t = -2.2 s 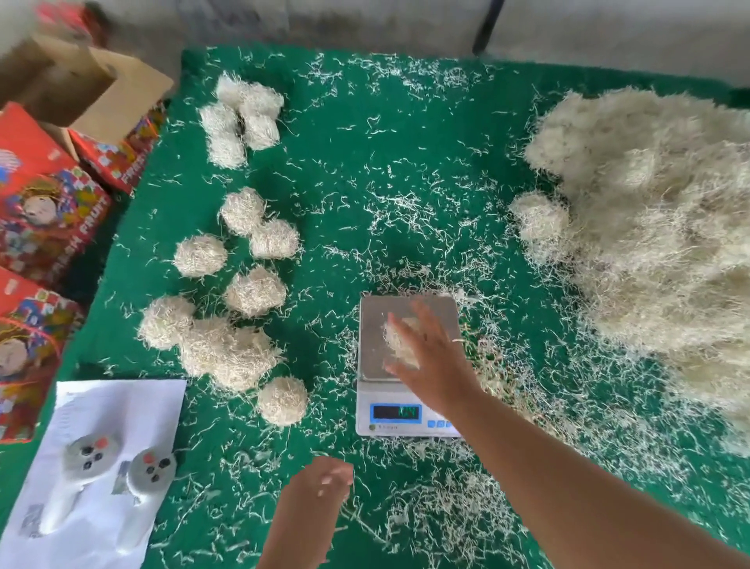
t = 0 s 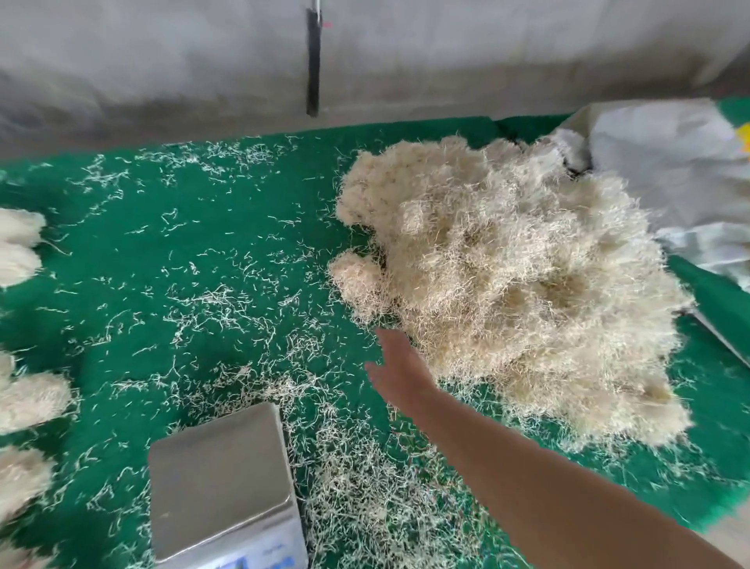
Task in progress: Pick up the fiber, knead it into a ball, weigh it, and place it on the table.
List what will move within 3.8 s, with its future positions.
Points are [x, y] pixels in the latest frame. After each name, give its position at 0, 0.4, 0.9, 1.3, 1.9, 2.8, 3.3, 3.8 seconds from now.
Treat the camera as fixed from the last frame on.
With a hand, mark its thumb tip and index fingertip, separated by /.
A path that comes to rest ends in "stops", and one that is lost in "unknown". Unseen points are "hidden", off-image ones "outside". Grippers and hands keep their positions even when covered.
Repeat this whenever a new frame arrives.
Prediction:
pale fiber ball: [359, 283] [351, 279] [375, 406] [420, 452] [463, 456] [534, 364] [509, 267] hidden
right hand: [368, 366]/[377, 325] [368, 296]/[352, 253] [401, 419]/[382, 382] [446, 493]/[423, 426] [495, 407]/[421, 434] unknown

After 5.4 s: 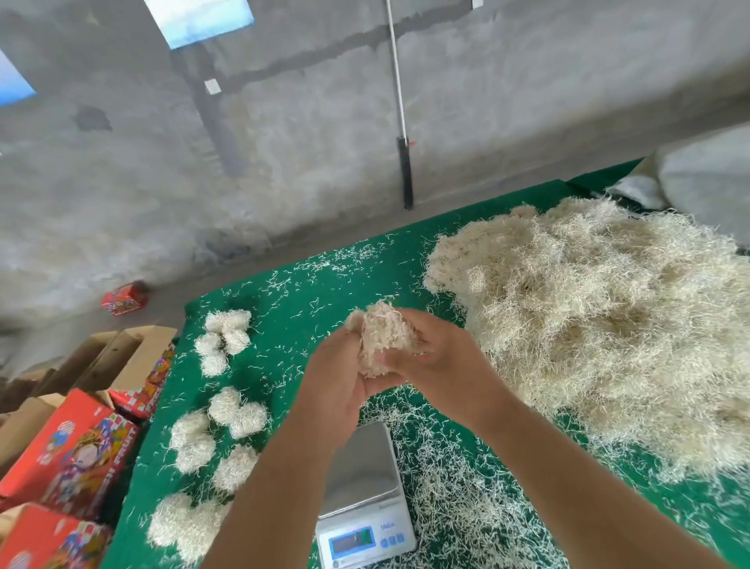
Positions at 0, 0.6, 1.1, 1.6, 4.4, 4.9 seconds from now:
pale fiber ball: [384, 337] [342, 452] [356, 456] [201, 480] stops
pale fiber ball: hidden hidden hidden hidden [525, 383] [544, 438]
left hand: [365, 322]/[386, 318] [331, 447]/[317, 451] [326, 450]/[312, 452] [282, 508]/[286, 502] unknown
right hand: [377, 354]/[377, 317] [405, 513]/[416, 469] [439, 548]/[441, 527] [409, 527]/[411, 518] [519, 393]/[522, 383] [535, 485]/[526, 471]

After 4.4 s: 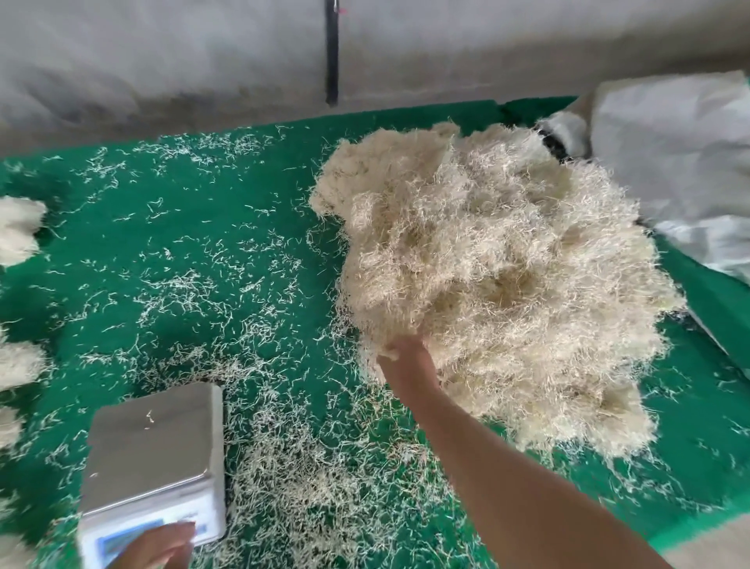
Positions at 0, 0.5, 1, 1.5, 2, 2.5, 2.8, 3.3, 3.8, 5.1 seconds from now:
pale fiber ball: [393, 346] [398, 444] [401, 523] [250, 548] [167, 484] outside outside [72, 428] [58, 524] [77, 475]
right hand: [382, 358]/[390, 345] [355, 505]/[348, 487] [410, 403]/[383, 420] [410, 347]/[407, 374] [314, 432]/[298, 409] [196, 398]/[244, 279] outside [153, 341]/[60, 362] [128, 436]/[81, 451] [157, 450]/[152, 417]

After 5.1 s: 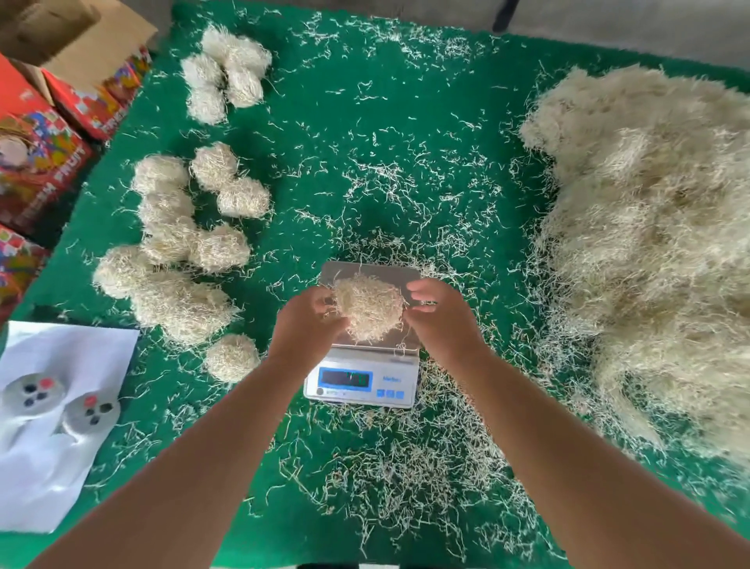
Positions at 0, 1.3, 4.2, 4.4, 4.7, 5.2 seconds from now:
pale fiber ball: [368, 307] [358, 482] outside [700, 258] [565, 306] [347, 308]
left hand: [347, 320]/[330, 293] outside outside outside [572, 337]/[531, 236] [352, 333]/[330, 292]
right hand: [414, 314]/[409, 284] outside unknown

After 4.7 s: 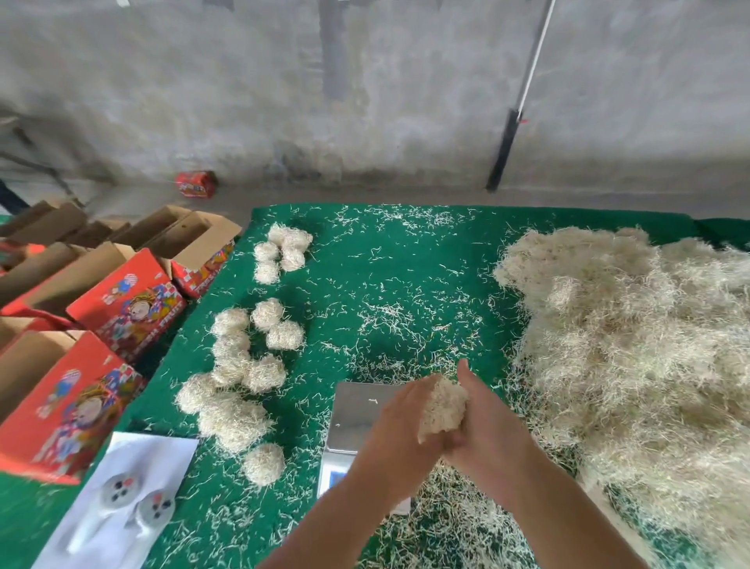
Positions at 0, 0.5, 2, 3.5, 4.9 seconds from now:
pale fiber ball: [443, 408] [342, 418] [360, 430] [384, 487] hidden
left hand: [461, 429]/[435, 368] [347, 438]/[333, 407] [296, 505]/[302, 496] [396, 460]/[407, 466] [502, 445]/[537, 473]
right hand: [452, 370]/[425, 385] [401, 461]/[402, 461] [444, 521]/[433, 520] [396, 475]/[399, 482] [492, 446]/[467, 435]

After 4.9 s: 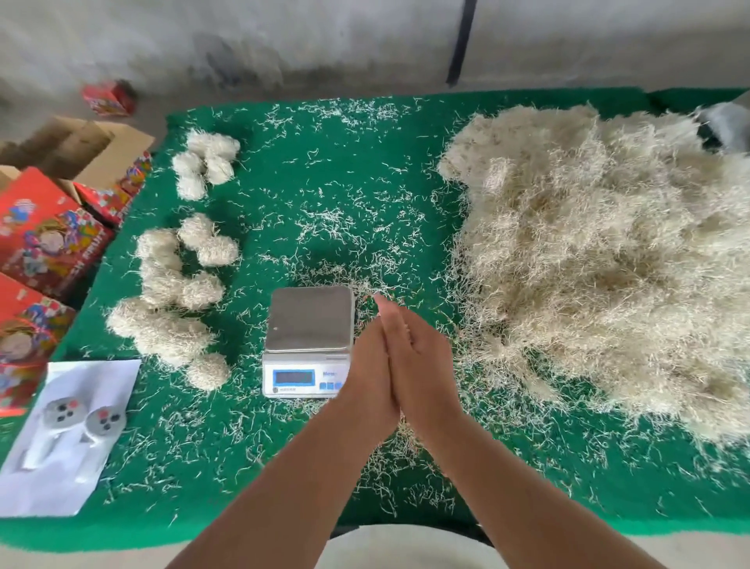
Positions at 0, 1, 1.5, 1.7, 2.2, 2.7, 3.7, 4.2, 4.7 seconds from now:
pale fiber ball: hidden [308, 311] [311, 313] [311, 313] [311, 313] [311, 313] [315, 315] [305, 386] [297, 301]
left hand: [400, 309]/[428, 328] [287, 325]/[304, 293] [235, 359]/[239, 338] [214, 384]/[222, 368] [212, 398]/[220, 387] [223, 388]/[235, 374] [313, 315]/[312, 278] [286, 393]/[310, 381] [282, 307]/[290, 283]
right hand: [385, 309]/[367, 305] [342, 355]/[343, 368] [361, 351]/[354, 365] [367, 344]/[357, 358] [385, 362]/[375, 374] [398, 378]/[387, 388] [397, 393]/[388, 402] [395, 402]/[394, 407] [390, 406]/[384, 415]

